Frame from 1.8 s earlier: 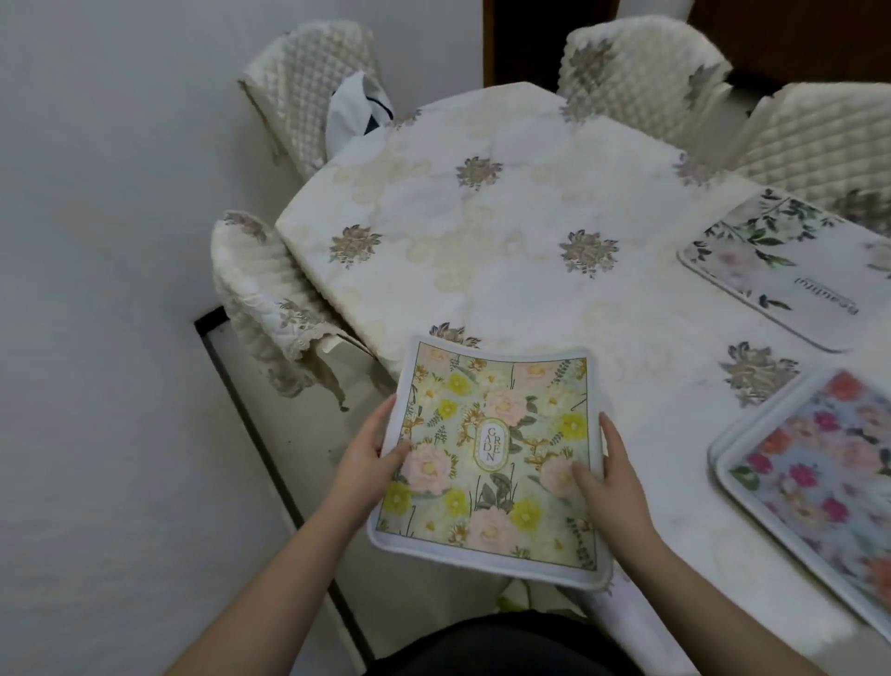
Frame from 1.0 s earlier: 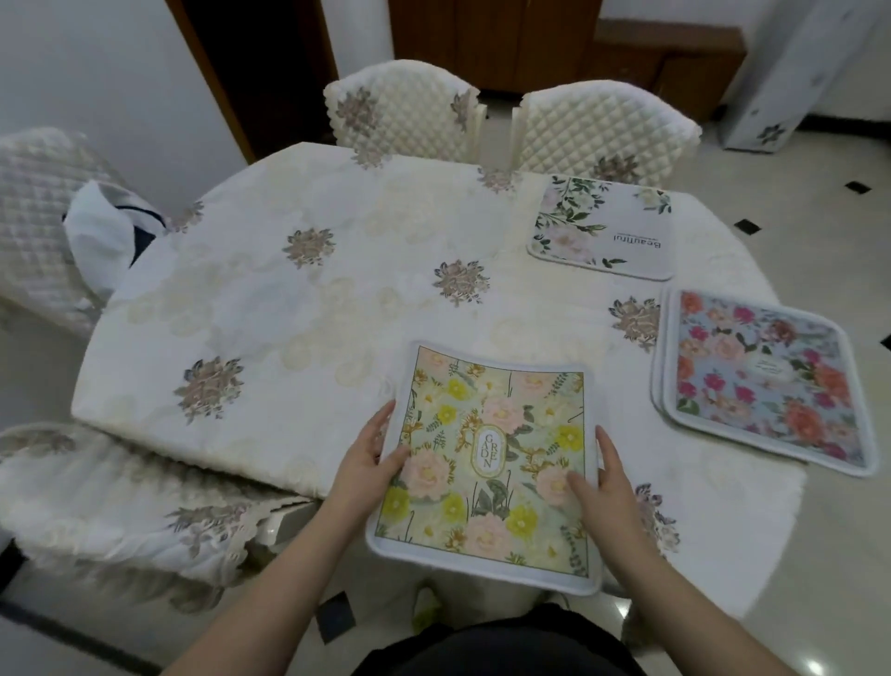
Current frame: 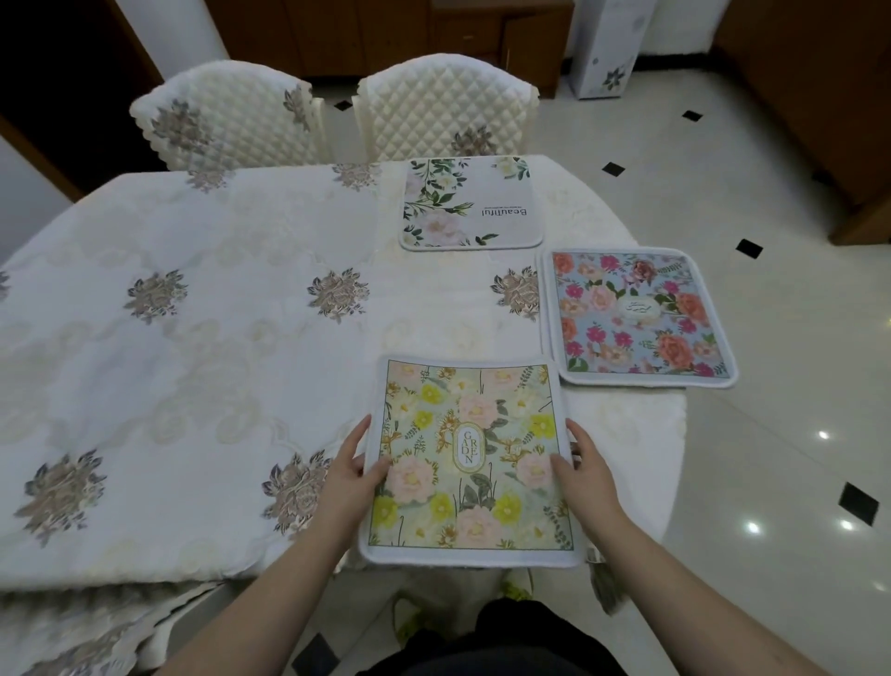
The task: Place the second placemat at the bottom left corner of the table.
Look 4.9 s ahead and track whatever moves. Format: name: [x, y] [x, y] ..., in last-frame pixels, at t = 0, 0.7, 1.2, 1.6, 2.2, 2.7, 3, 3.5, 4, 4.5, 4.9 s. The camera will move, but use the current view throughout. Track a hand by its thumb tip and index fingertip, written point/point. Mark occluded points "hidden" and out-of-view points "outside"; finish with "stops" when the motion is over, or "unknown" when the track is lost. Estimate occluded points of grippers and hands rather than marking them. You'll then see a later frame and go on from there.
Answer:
left hand: [389, 457]/[371, 415] [386, 448]/[376, 423] [377, 426]/[371, 413] [445, 381]/[444, 356] [441, 401]/[432, 361] [422, 400]/[407, 369] [456, 447]/[450, 421] [441, 467]/[438, 429] [406, 497]/[397, 455] [448, 508]/[443, 472] [438, 532]/[432, 480]
right hand: [557, 452]/[566, 419] [561, 440]/[571, 413] [555, 434]/[564, 412] [456, 402]/[458, 375] [498, 387]/[504, 354] [512, 395]/[523, 368] [462, 462]/[468, 426] [484, 457]/[489, 424] [551, 478]/[562, 441] [454, 508]/[463, 476] [470, 512]/[476, 480]

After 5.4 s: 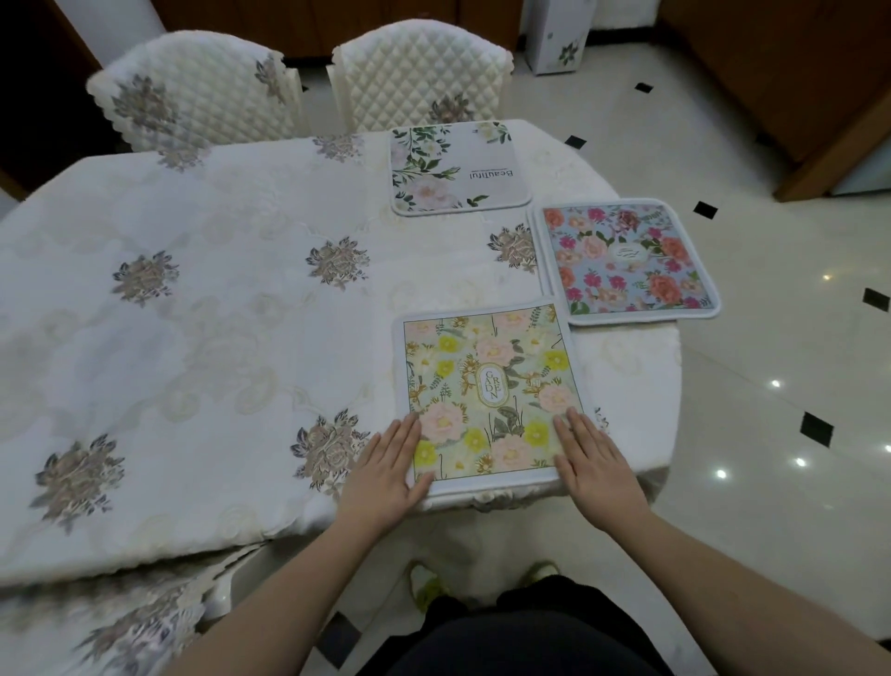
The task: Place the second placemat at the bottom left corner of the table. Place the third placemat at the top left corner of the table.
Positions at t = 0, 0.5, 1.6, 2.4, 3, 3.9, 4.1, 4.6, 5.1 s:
left hand: [429, 470]/[412, 429] [437, 447]/[420, 415] [691, 359]/[684, 320] [851, 337]/[814, 309] [801, 280]/[768, 262] [661, 247]/[619, 241] [646, 259]/[604, 256] [651, 270]/[603, 288] [650, 284]/[616, 299]
right hand: [560, 450]/[564, 427] [602, 451]/[607, 422] [798, 410]/[792, 397] outside outside [677, 193]/[657, 171] [634, 201]/[610, 184] [613, 227]/[580, 215] [614, 228]/[580, 208]

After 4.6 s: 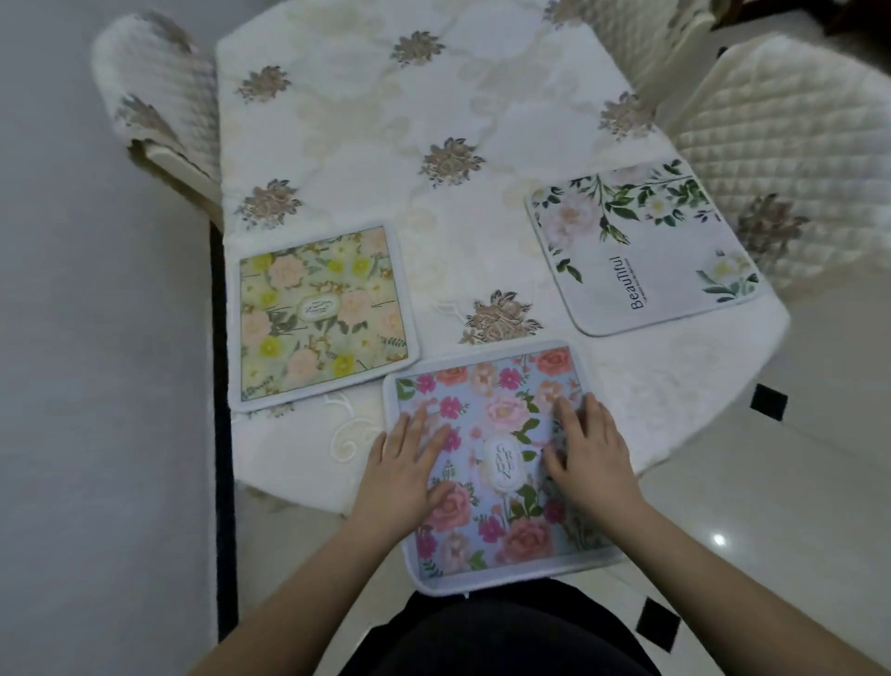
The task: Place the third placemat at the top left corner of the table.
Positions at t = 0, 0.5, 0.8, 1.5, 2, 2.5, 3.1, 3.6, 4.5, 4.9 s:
blue placemat with pink roses: [503, 461] [503, 461] [504, 465] [509, 478] [546, 495] [767, 550] outside outside outside outside
left hand: [455, 477]/[443, 424] [447, 484]/[430, 441] [444, 480]/[421, 429] [429, 502]/[400, 449] [443, 487]/[417, 428] [614, 495]/[597, 423] outside outside outside outside
right hand: [548, 443]/[564, 396] [548, 446]/[580, 399] [581, 436]/[594, 401] [596, 460]/[596, 421] [662, 487]/[670, 437] outside outside outside outside outside

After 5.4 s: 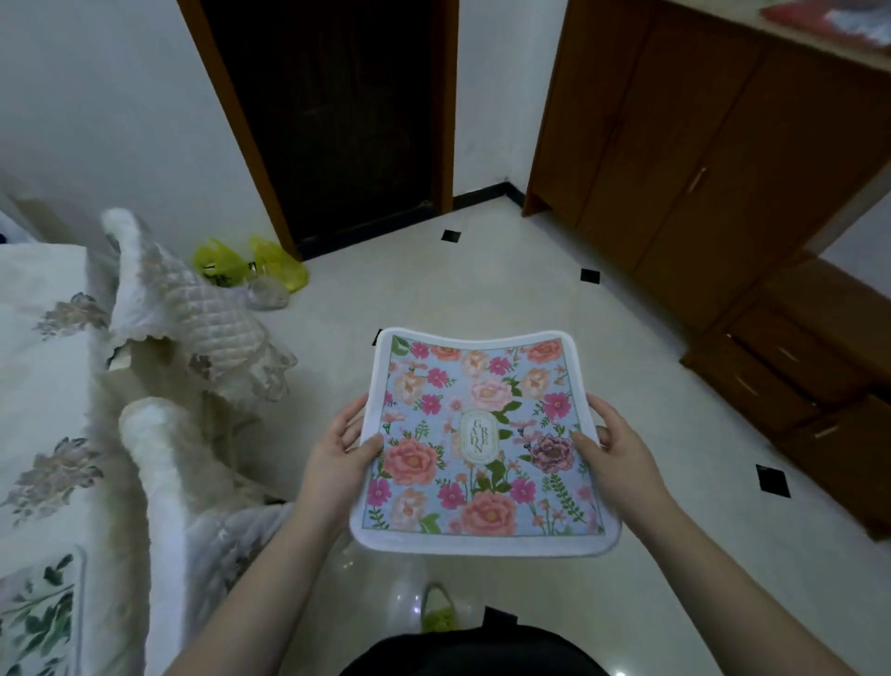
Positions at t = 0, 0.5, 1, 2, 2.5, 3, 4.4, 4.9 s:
blue placemat with pink roses: [479, 436] [426, 327] [385, 232] [252, 173] [229, 135] [151, 143] outside outside
left hand: [386, 437]/[374, 397] [348, 330]/[332, 304] [319, 235]/[300, 219] [190, 182]/[171, 170] [178, 141]/[159, 133] [101, 153]/[77, 151] outside outside
right hand: [571, 428]/[575, 395] [500, 310]/[501, 288] [445, 219]/[445, 204] [303, 153]/[302, 143] [270, 117]/[267, 109] [187, 124]/[183, 117] outside outside

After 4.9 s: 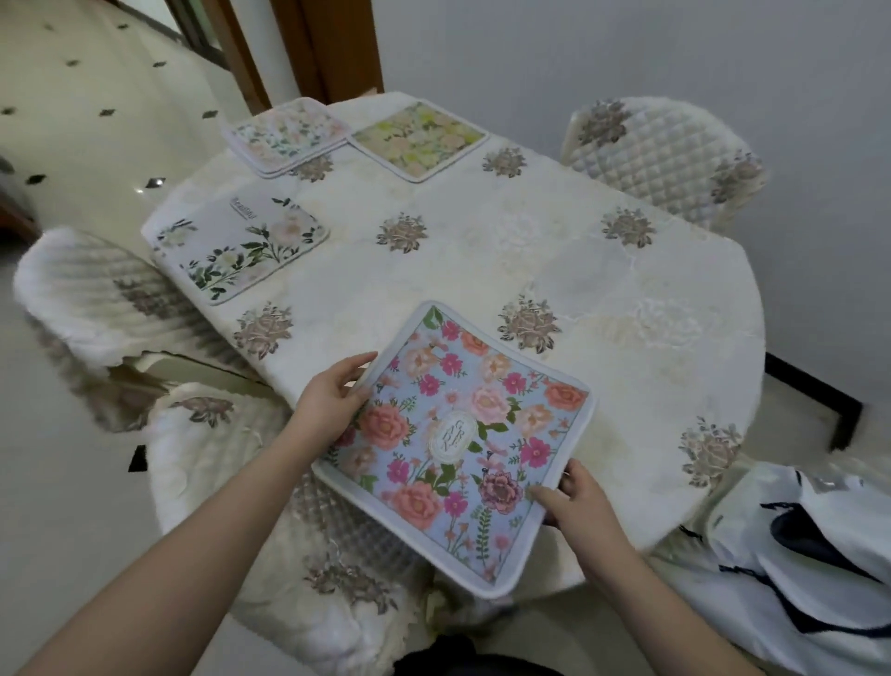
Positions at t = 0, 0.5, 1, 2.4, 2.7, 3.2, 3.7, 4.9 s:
blue placemat with pink roses: [452, 436] [405, 381] [403, 376] [395, 374] stops
left hand: [371, 383]/[377, 352] [345, 322]/[348, 306] [348, 321]/[346, 315] [413, 388]/[398, 366] [430, 420]/[413, 402] [420, 406]/[398, 385] [410, 403]/[375, 385] [363, 373]/[339, 353]
right hand: [531, 486]/[536, 461] [467, 423]/[466, 406] [466, 410]/[462, 406] [449, 380]/[440, 377] [424, 396]/[413, 380] [423, 394]/[411, 371] [449, 366]/[439, 340] [366, 367]/[352, 346]

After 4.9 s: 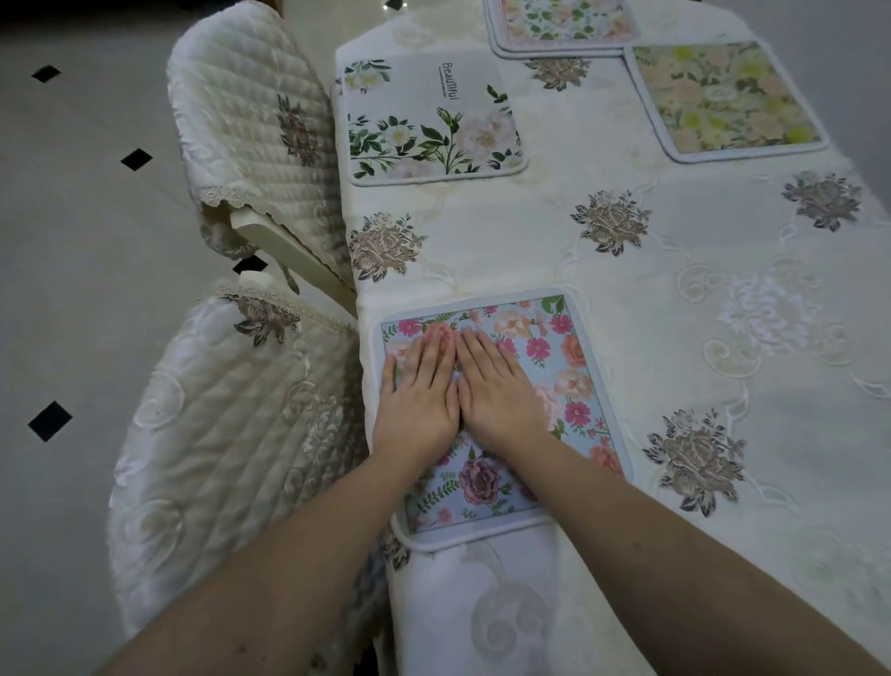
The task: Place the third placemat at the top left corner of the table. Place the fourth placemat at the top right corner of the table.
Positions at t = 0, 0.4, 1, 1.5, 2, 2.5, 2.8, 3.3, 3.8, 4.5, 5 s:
left hand: [453, 378]/[443, 335] [456, 382]/[445, 336] [480, 369]/[464, 324] [453, 364]/[435, 320] [399, 367]/[375, 330] [481, 496]/[472, 437] [481, 495]/[472, 436] [436, 547]/[420, 493] outside/[339, 629] outside outside
right hand: [460, 375]/[462, 334] [466, 348]/[474, 309] [536, 345]/[553, 310] [539, 354]/[555, 319] [591, 427]/[605, 386] [508, 485]/[529, 431] [508, 483]/[530, 429] [561, 540]/[572, 487] [493, 658]/[511, 579] outside outside

